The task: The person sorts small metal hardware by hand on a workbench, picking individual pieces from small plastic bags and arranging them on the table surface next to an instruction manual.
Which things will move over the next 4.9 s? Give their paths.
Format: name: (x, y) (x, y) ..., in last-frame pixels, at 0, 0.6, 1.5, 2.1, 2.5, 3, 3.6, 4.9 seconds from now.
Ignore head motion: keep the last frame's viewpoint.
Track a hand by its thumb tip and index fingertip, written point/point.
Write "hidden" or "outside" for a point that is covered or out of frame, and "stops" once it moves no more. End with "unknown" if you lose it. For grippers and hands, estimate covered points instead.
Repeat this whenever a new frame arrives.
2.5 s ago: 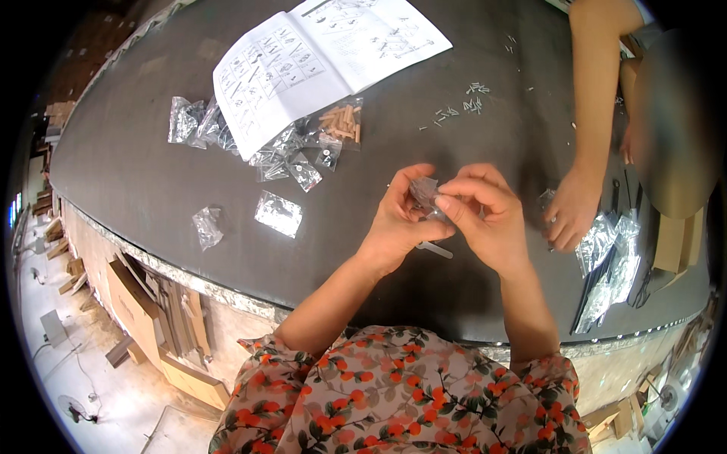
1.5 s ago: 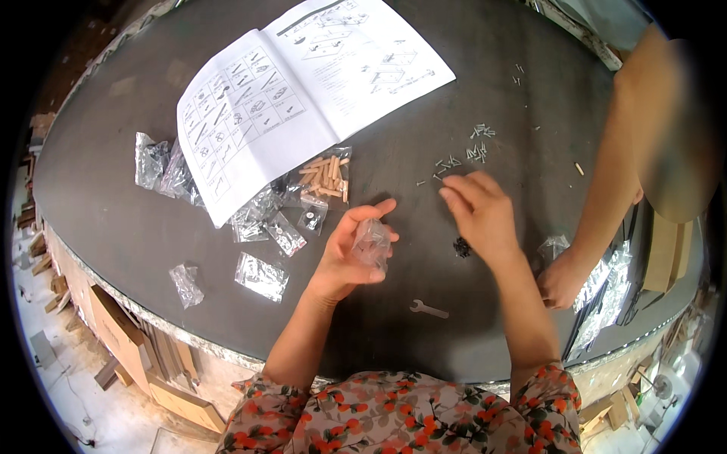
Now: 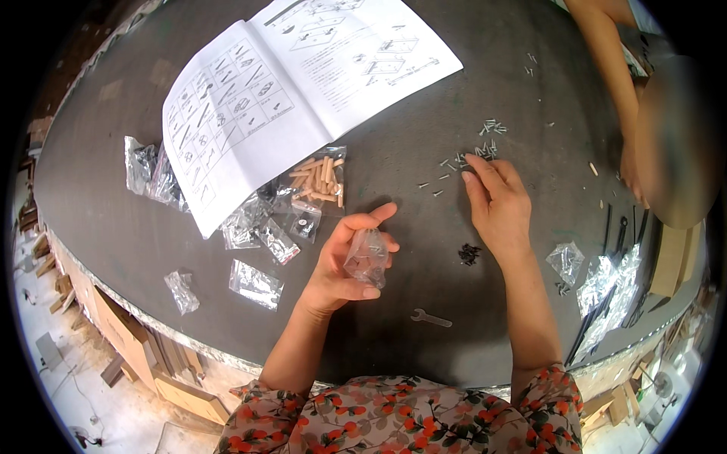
small clear plastic bag: (367, 257) (365, 257) (365, 256) (371, 251) (377, 274) (374, 276) (368, 284) (379, 234)
bunch of small silver screws: (451, 166) (454, 163) (457, 164) (451, 166) (447, 162) (435, 168) (438, 178) hidden
left hand: (373, 297)/(375, 217) (371, 294)/(374, 216) (372, 292)/(375, 215) (381, 290)/(381, 212) (389, 313)/(384, 237) (389, 312)/(380, 243) (382, 314)/(371, 252) (400, 257)/(376, 215)
right hand: (467, 178)/(470, 159) (497, 173)/(500, 157) (486, 179)/(487, 163) (458, 184)/(468, 155) (426, 194)/(453, 147) (423, 178)/(429, 159) (448, 200)/(460, 159) (439, 179)/(438, 170)

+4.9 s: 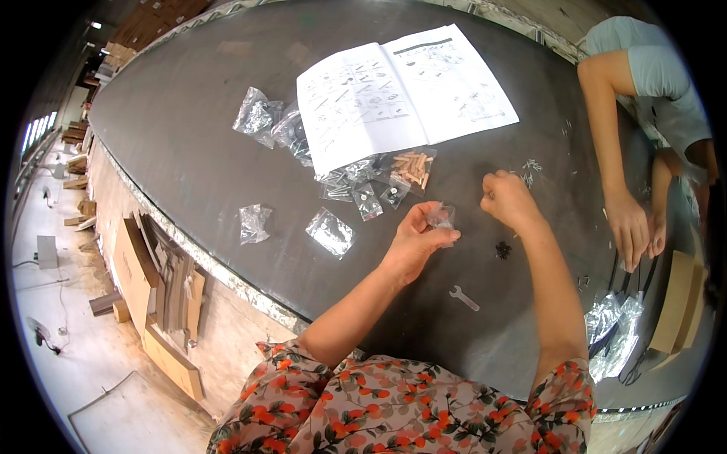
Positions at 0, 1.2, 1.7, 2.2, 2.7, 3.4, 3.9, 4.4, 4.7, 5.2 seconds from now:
small clear plastic bag: (442, 218) (451, 210) (448, 206) (460, 211) (466, 212) (472, 217) (476, 218) (475, 220) (451, 218) (415, 215)
bunch of small silver screws: hidden (530, 204) (509, 205) (489, 197) (490, 202) (485, 214) hidden hidden hidden hidden
left hand: (454, 236)/(441, 206) (465, 231)/(450, 194) (463, 229)/(447, 193) (475, 232)/(459, 197) (477, 231)/(466, 197) (485, 236)/(473, 199) (486, 241)/(477, 203) (483, 243)/(474, 201) (465, 233)/(458, 198) (418, 229)/(420, 191)
right hand: (488, 199)/(489, 193) (535, 181)/(524, 187) (517, 188)/(501, 188) (515, 184)/(489, 181) (512, 190)/(485, 189) (517, 196)/(489, 191) (523, 203)/(490, 187) (527, 212)/(490, 182) (519, 233)/(497, 199) (517, 299)/(516, 299)

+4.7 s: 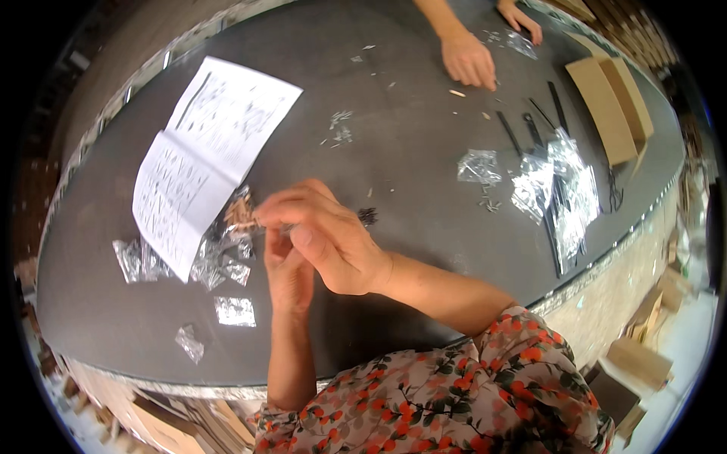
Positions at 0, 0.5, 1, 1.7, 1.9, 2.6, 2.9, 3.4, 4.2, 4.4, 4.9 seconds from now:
small clear plastic bag: (296, 232) (272, 251) (274, 246) (295, 228) (299, 229) (299, 248) (295, 250) (293, 256) stops
left hand: (309, 240)/(288, 211) (281, 261)/(264, 227) (278, 255)/(265, 225) (300, 239)/(291, 214) (308, 239)/(295, 215) (309, 261)/(294, 229) (307, 267)/(293, 229) (306, 274)/(291, 234) unknown
right hand: (302, 235)/(270, 217) (422, 243)/(422, 244) (412, 250)/(417, 250) (416, 223)/(423, 223) (392, 187)/(399, 177) (354, 149)/(354, 128) (348, 153)/(347, 133) (365, 146)/(362, 133) (360, 148)/(358, 138) (362, 150)/(358, 140) (362, 153)/(354, 146)

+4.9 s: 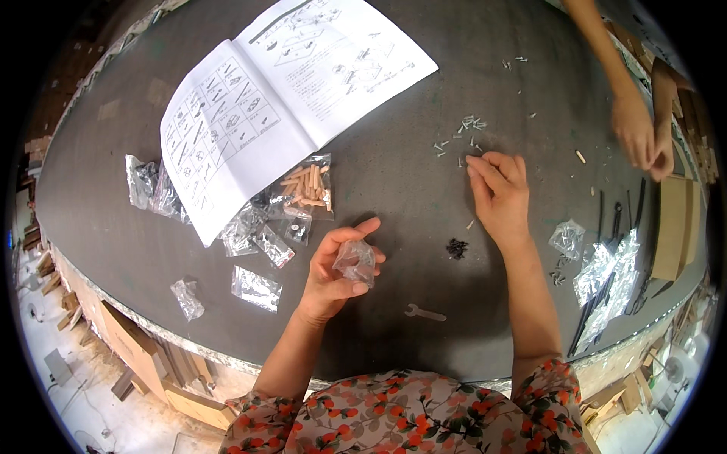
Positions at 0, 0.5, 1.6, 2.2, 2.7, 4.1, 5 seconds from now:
right hand: (475, 171)/(472, 160) (480, 146)/(477, 135) (491, 165)/(487, 151) (444, 179)/(446, 158) (492, 160)/(491, 151) (502, 145)/(488, 130) (485, 152)/(463, 135)

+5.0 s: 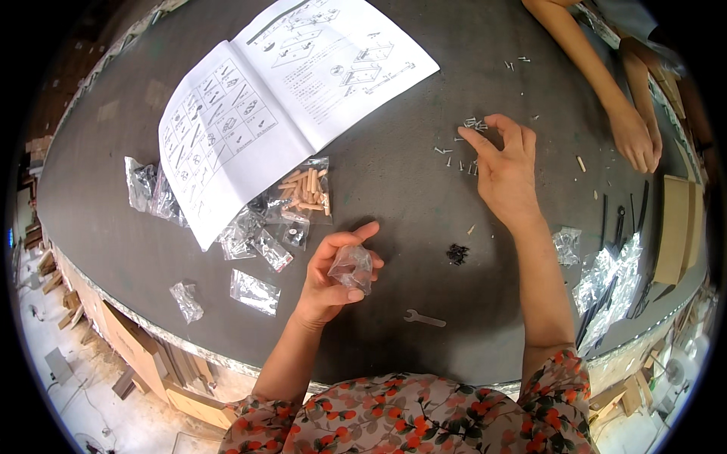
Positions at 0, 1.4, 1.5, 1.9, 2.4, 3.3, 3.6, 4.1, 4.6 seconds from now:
small clear plastic bag: hidden hidden hidden hidden (350, 268) (346, 314) (323, 372) (331, 348) (344, 305)
pile of small silver screws: (469, 138) (468, 144) (468, 144) (467, 142) (480, 150) stops
right hand: (488, 155)/(465, 137) (496, 141)/(485, 124) (497, 143)/(485, 126) (494, 146)/(481, 128) (505, 138)/(495, 118) (496, 319)/(527, 294) (469, 373)/(501, 353) (476, 270)/(516, 231) (425, 133)/(447, 106)

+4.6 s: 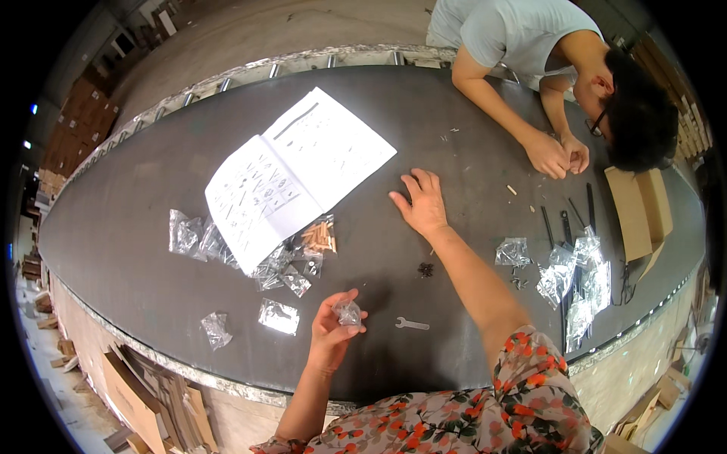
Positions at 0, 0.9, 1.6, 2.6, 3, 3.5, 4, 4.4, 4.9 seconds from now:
small clear plastic bag: (349, 313) (360, 290) (387, 183) (391, 183) stops
left hand: (354, 330)/(344, 294) (364, 304)/(358, 272) (390, 194)/(385, 168) (394, 196)/(391, 166) stops
right hand: (394, 196)/(407, 175) (419, 195)/(424, 187) (478, 183)/(480, 183) (453, 193)/(455, 193) (456, 192)/(455, 189) (458, 201)/(454, 196) (461, 197)/(456, 192) (474, 160)/(474, 155) (459, 134)/(457, 128)

